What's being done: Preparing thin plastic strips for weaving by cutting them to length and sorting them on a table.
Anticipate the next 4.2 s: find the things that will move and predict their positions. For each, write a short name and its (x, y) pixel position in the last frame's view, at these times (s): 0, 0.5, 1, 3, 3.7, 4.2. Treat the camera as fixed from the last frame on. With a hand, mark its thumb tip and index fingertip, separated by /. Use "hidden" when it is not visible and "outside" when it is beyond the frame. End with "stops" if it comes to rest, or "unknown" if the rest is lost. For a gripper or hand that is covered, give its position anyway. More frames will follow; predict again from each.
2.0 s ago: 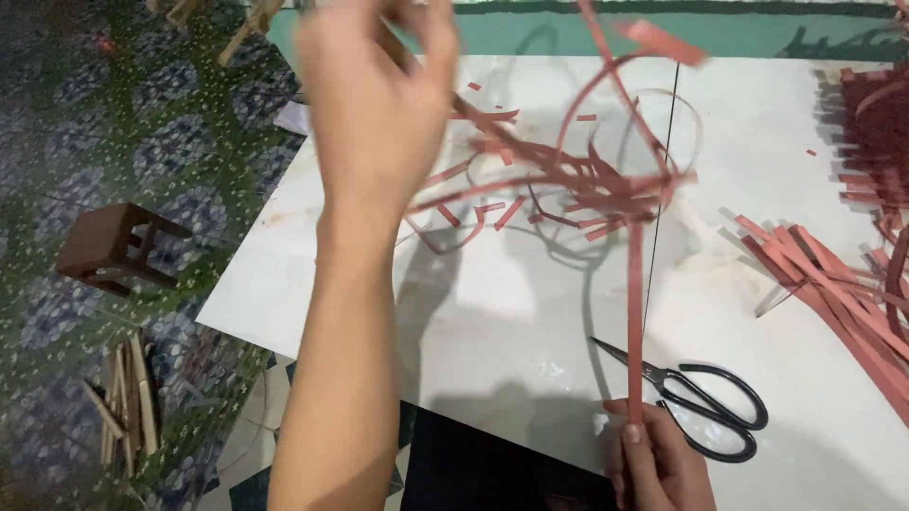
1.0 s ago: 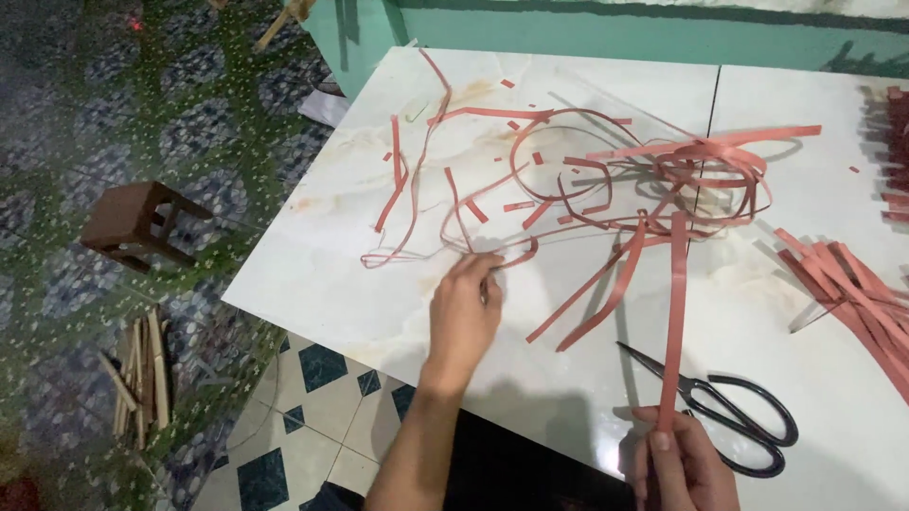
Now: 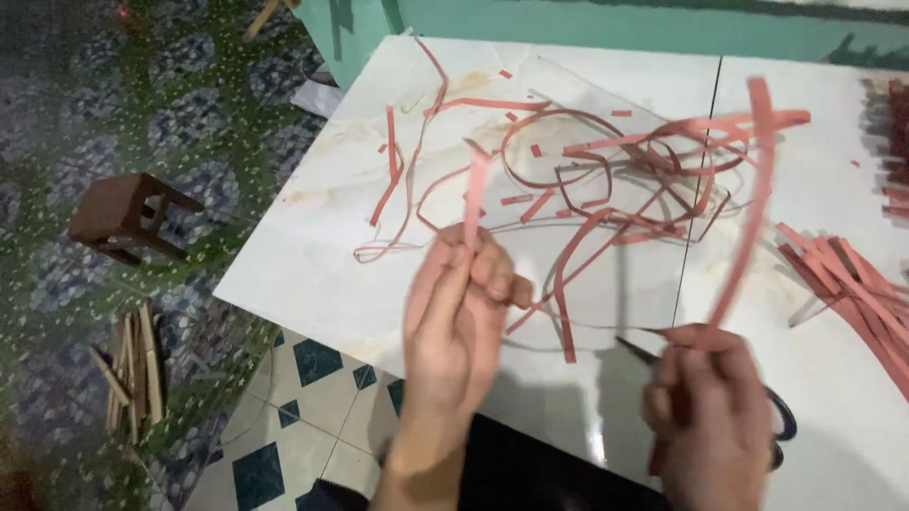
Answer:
cut red plastic strip: (731, 291) (687, 366) (640, 404) (675, 426) (746, 406) (742, 436)
long red plastic strip: (568, 321) (564, 416) (572, 408) (627, 475) (624, 500) outside
left hand: (468, 256)/(480, 257) (514, 286)/(540, 310) (529, 345)/(549, 320) (639, 352)/(632, 351) (657, 380)/(676, 414) (669, 424)/(674, 412)
right hand: (692, 346)/(674, 338) (681, 439)/(652, 424) (585, 448)/(607, 493) (645, 491)/(645, 478) (655, 448)/(643, 471) (657, 449)/(648, 460)

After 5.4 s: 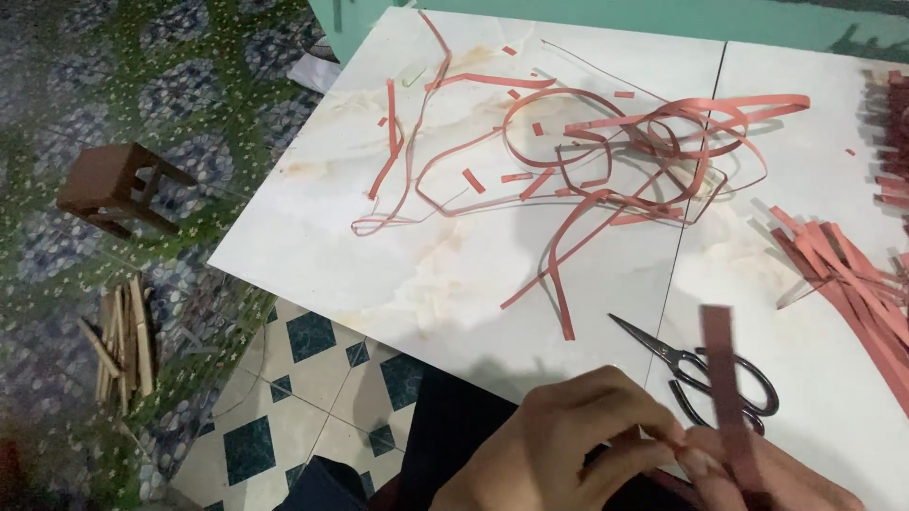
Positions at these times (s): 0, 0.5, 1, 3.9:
cut red plastic strip: (734, 433) (670, 474) hidden (721, 449)
long red plastic strip: (675, 476) (673, 453) (672, 430) (629, 436)
left hand: (663, 438)/(675, 435) outside (650, 418)/(662, 418) (619, 378)/(645, 393)
right hand: (699, 451)/(677, 471) (706, 452)/(693, 486) unknown

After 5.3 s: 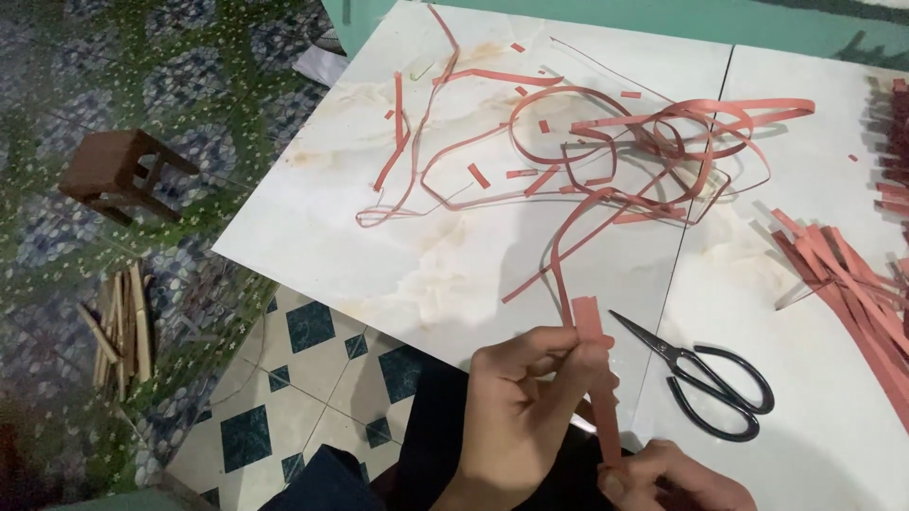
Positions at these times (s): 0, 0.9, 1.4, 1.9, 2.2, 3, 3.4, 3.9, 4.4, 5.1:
black scissors: (682, 359) (682, 359) (686, 359) (689, 377) (676, 429) (654, 419) (722, 372) (723, 354) (707, 351) (707, 351)
cut red plastic strip: (608, 433) (613, 440) (520, 417) (481, 357) (495, 357) (498, 371) (501, 361) (530, 354) (560, 386) (687, 391)
long red plastic strip: (605, 433) (613, 440) (520, 417) (481, 357) (495, 357) (498, 371) (501, 361) (530, 354) (560, 386) (687, 391)
left hand: (597, 347)/(609, 357) (618, 362)/(612, 380) (641, 364)/(643, 388) (594, 330)/(602, 349) (597, 349)/(579, 371) (600, 354)/(575, 380) (597, 337)/(583, 359) (629, 343)/(632, 358) (677, 391)/(670, 404) (649, 386)/(661, 417)
right hand: (598, 473)/(618, 506) (607, 499)/(597, 493) (699, 394)/(711, 354) (685, 400)/(667, 406) (655, 434)/(647, 453) (652, 443)/(651, 487) (712, 400)/(732, 406) (743, 393)/(748, 355) (706, 371)/(690, 389) (781, 363)/(744, 357)

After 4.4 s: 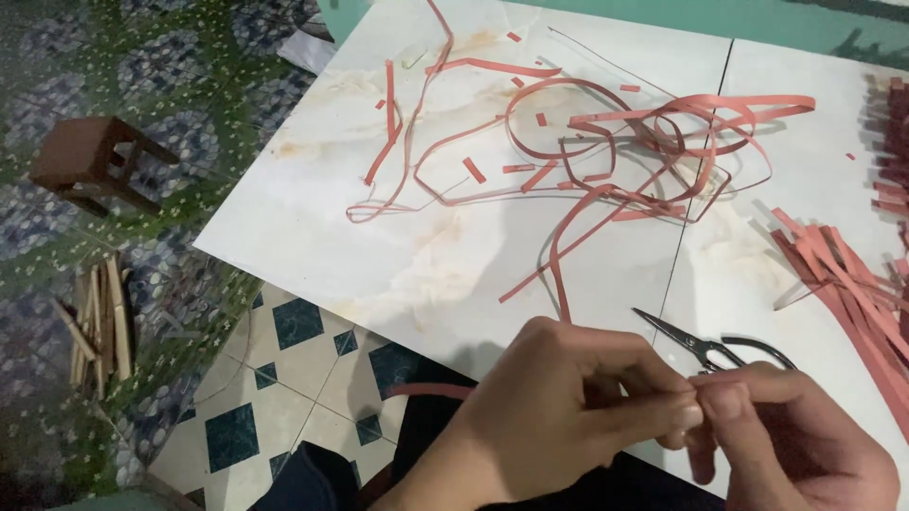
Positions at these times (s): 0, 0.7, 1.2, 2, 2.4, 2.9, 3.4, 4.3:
cut red plastic strip: (568, 400) (699, 404) (743, 386) (579, 240) (537, 246) (545, 250) (440, 261) (400, 322)
long red plastic strip: (568, 400) (699, 404) (743, 386) (581, 249) (542, 254) (549, 258) (418, 313) (400, 322)
left hand: (701, 414)/(691, 427) (664, 403)/(675, 435) (672, 456)/(654, 491) (650, 418)/(669, 426) (623, 393)/(649, 395) (615, 394)/(639, 401) (603, 410)/(640, 435) (491, 361)/(528, 402)
right hand: (719, 384)/(702, 402) (795, 374)/(753, 366) (834, 288)/(789, 297) (782, 263)/(671, 269) (665, 423)/(655, 488) (656, 431)/(654, 499) (679, 437)/(672, 411) (653, 459)/(632, 489)

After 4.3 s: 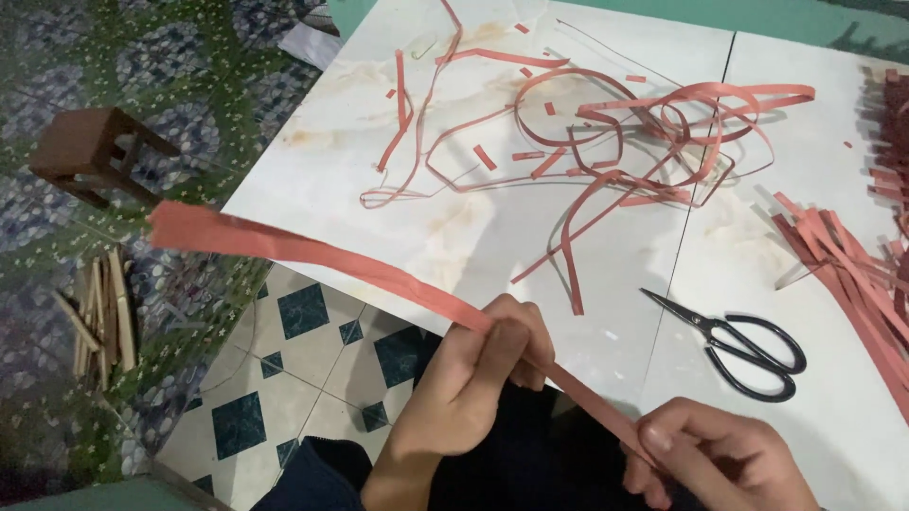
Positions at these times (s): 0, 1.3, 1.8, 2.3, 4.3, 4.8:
black scissors: (714, 331) (714, 331) (714, 331) (714, 331) hidden (685, 456)
cut red plastic strip: (419, 294) (514, 333) (522, 345) (571, 338) (520, 387) (524, 375)
long red plastic strip: (419, 294) (514, 333) (522, 345) (564, 336) (517, 392) (522, 380)
left hand: (513, 319)/(544, 361) (453, 256)/(483, 263) (427, 250)/(466, 251) (409, 272)/(334, 246) (675, 368)/(664, 386) (696, 375)/(670, 405)

